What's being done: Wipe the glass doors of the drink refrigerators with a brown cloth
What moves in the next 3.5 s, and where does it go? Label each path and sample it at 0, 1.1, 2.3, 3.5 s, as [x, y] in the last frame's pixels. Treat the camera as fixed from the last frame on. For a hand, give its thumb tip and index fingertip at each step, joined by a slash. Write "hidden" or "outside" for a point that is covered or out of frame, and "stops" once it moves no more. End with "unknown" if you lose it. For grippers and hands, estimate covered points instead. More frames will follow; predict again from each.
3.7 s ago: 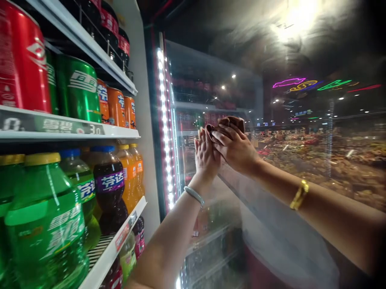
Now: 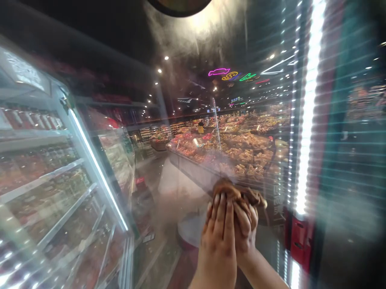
brown cloth: [239, 197] [174, 229] [146, 261] outside
left hand: [223, 230]/[233, 205] [173, 264]/[163, 238] outside/[126, 273] outside
right hand: [230, 227]/[220, 223] [173, 254]/[163, 237] [142, 288]/[130, 280] outside

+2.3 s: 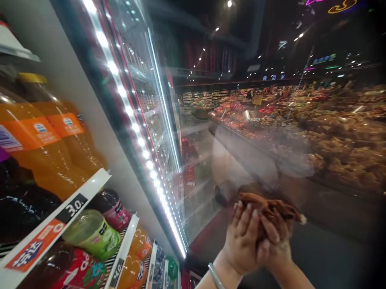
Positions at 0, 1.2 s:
brown cloth: [270, 212] [206, 214]
left hand: [264, 243]/[255, 213] [216, 238]/[209, 214]
right hand: [258, 229]/[252, 219] [204, 230]/[196, 221]

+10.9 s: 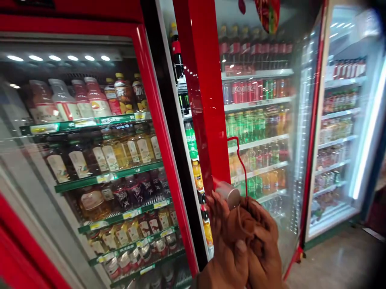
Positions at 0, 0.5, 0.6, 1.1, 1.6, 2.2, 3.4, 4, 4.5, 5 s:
brown cloth: [242, 228] [197, 158] [199, 142] [197, 128] [193, 116] [186, 74] [207, 139] [223, 146] [239, 150] [238, 151]
red-framed glass refrigerator door: [263, 160] [246, 161] [243, 147] stops
right hand: [244, 238]/[242, 230] [200, 166]/[196, 161] [199, 154]/[195, 148] [195, 136]/[188, 131] [189, 120]/[182, 115] [177, 78]/[170, 69] [208, 144]/[202, 140] [223, 150]/[220, 150] [236, 150]/[236, 153] [234, 155]/[233, 151]

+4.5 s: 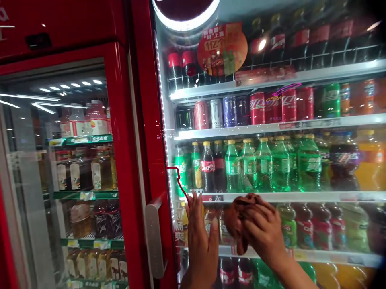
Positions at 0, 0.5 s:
left hand: [209, 219]/[198, 197] [219, 207]/[215, 188]
right hand: [239, 213]/[239, 218] [238, 216]/[235, 209]

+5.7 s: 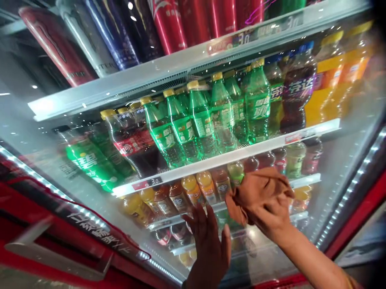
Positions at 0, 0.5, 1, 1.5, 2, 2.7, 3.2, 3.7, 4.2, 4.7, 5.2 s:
brown cloth: [258, 193] [299, 181] [315, 178] [331, 175] [332, 156] outside outside outside outside outside outside
left hand: [217, 227]/[209, 210] [258, 217]/[257, 196] [286, 216]/[286, 192] [326, 228]/[328, 197] [371, 203]/[354, 166] outside outside outside outside outside outside
right hand: [245, 204]/[240, 208] [286, 192]/[280, 193] unknown

